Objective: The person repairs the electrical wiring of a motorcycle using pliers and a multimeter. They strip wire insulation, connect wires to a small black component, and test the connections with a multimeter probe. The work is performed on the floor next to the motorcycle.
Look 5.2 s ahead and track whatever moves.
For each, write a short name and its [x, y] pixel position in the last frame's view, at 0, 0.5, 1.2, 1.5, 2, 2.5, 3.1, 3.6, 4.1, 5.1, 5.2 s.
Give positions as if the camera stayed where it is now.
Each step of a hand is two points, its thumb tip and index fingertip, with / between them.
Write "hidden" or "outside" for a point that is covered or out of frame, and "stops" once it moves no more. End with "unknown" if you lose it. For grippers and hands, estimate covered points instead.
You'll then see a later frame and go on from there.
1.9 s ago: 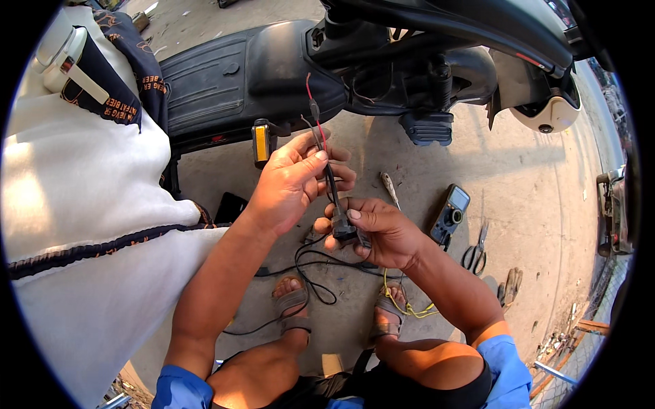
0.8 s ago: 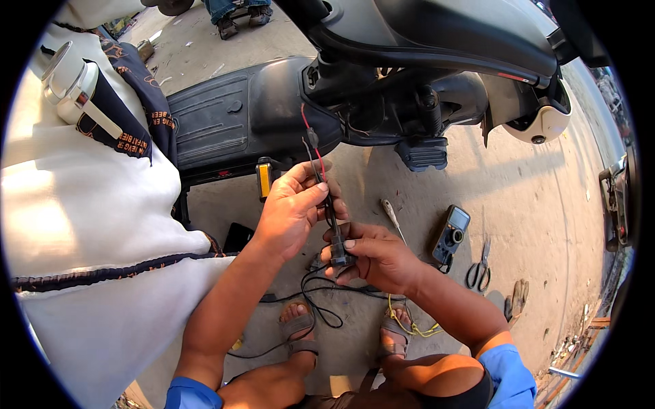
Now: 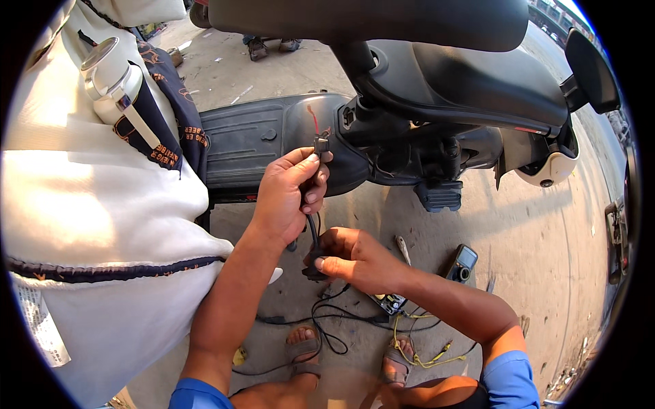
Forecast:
black charging socket with red and black wires: [311, 218] [295, 199] [279, 179] [283, 163] [340, 119] [289, 155] [292, 155] [302, 158] [304, 154] [320, 138] [320, 138]
left hand: [315, 159]/[329, 155] [297, 138]/[311, 138] [311, 113]/[305, 128] [320, 112]/[310, 122] [331, 113]/[319, 119] [340, 115]/[335, 119] [339, 109]/[341, 107] [338, 117]/[341, 118] [339, 118]/[343, 111] [339, 106]/[338, 104] [337, 103]/[334, 101]
right hand: [316, 261]/[314, 259] [295, 229]/[299, 242] [293, 209]/[287, 196] [281, 224]/[278, 190] [310, 216]/[304, 182] [397, 198]/[387, 189] [411, 189]/[406, 185] [410, 183]/[406, 180] [409, 179]/[402, 171] [402, 181]/[395, 162] [402, 181]/[395, 162]

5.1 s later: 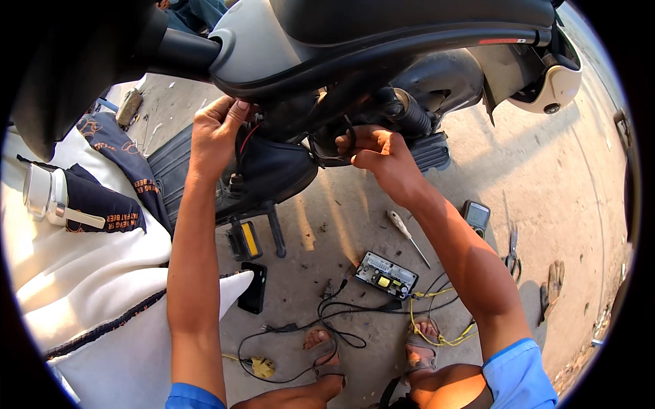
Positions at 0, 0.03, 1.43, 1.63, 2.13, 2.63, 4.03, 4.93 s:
black charging socket with red and black wires: [244, 146] [243, 146] [249, 129] [253, 125] [253, 126] [254, 123] [250, 123] [330, 131]
left hand: [248, 103]/[252, 100] [244, 102]/[246, 99] [245, 127]/[250, 113] [243, 134]/[251, 116] [238, 133]/[254, 115] [243, 129]/[259, 113] [238, 144]/[233, 116] [254, 122]/[244, 100]
right hand: [358, 159]/[344, 137] [358, 159]/[344, 137] [346, 159]/[325, 129] [342, 155]/[324, 129] [350, 156]/[352, 139] [308, 167]/[298, 139] [326, 142]/[328, 139] [355, 145]/[357, 144]

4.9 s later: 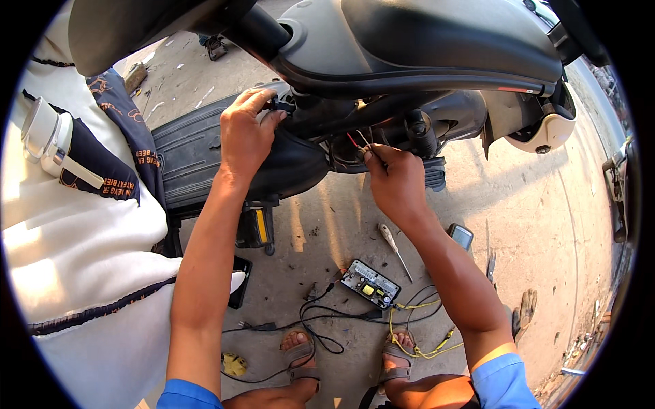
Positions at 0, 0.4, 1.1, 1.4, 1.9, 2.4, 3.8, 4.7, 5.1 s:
black charging socket with red and black wires: [350, 137] [350, 137] [351, 142] [354, 145] [352, 147] [350, 150] [345, 156] stops
left hand: [278, 115]/[275, 91] [280, 114]/[278, 93] [271, 119]/[265, 94] [316, 164]/[315, 152] [350, 171]/[356, 178] [353, 173]/[361, 174] [337, 174]/[350, 179] [354, 193]/[360, 197] [350, 198]/[358, 199]
right hand: [370, 154]/[370, 154] [372, 157]/[375, 149] [375, 161]/[375, 156] [374, 164]/[372, 172] [370, 167]/[365, 173] [367, 169]/[360, 175] [374, 174]/[366, 175] [379, 167]/[364, 167] [364, 176]/[356, 179]

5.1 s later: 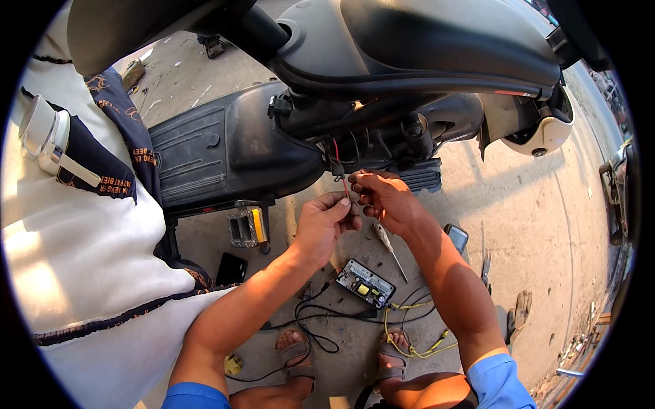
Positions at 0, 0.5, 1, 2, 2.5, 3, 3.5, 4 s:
black charging socket with red and black wires: [339, 160] [340, 159] [355, 151] [335, 156] [337, 155] [341, 153] [336, 155] [333, 157]
left hand: [347, 198]/[355, 200] [351, 200]/[355, 203] [346, 194]/[349, 197] [325, 170]/[335, 173] [329, 166]/[333, 174] [329, 172]/[334, 175] stops
right hand: [360, 176]/[352, 179] [352, 184]/[348, 188] [367, 167]/[362, 183] [343, 183]/[338, 183] [346, 181]/[343, 185] [351, 175]/[350, 179] [340, 179]/[338, 183] [339, 182]/[335, 179]

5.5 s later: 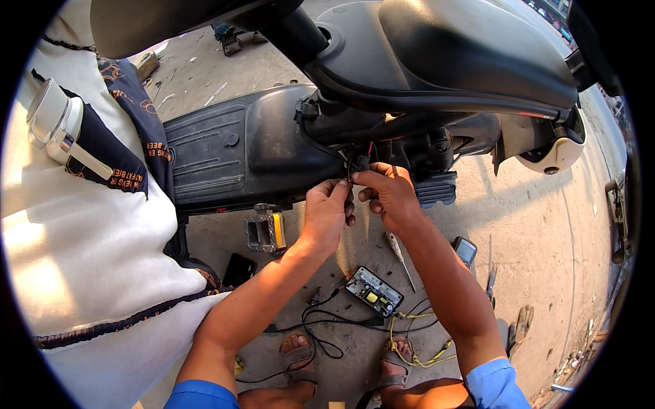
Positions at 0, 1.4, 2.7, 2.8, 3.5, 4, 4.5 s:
left hand: [347, 180]/[351, 189] [348, 194]/[338, 176] [347, 188]/[343, 179] [347, 186]/[343, 179] [339, 184]/[338, 179] [345, 183]/[342, 178] [345, 186]/[348, 188]

